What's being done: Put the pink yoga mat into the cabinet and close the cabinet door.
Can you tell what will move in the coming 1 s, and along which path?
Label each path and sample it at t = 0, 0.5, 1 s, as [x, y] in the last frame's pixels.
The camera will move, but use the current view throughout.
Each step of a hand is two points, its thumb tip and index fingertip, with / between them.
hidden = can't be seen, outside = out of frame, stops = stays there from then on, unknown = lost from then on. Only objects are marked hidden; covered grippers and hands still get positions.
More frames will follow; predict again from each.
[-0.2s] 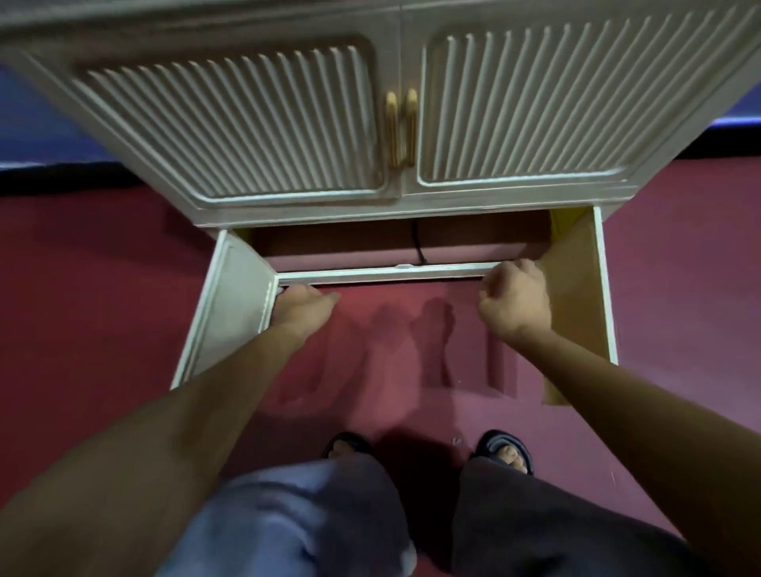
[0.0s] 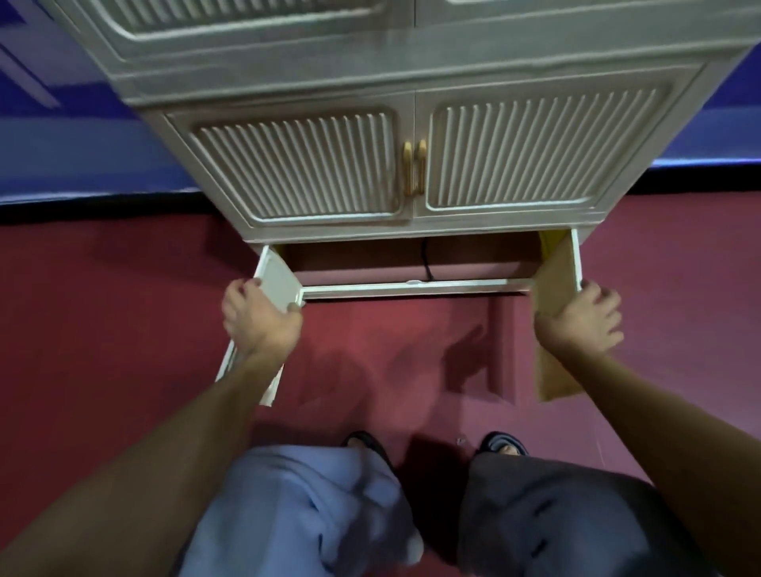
white cabinet door: [264, 321] [304, 328] [323, 306]
white cabinet door: [558, 309] [546, 316] [516, 289]
left hand: [293, 307]/[258, 290] [302, 353]/[303, 351] [358, 329]/[355, 334]
right hand: [541, 316]/[583, 292] [543, 351]/[555, 356] [468, 308]/[481, 319]

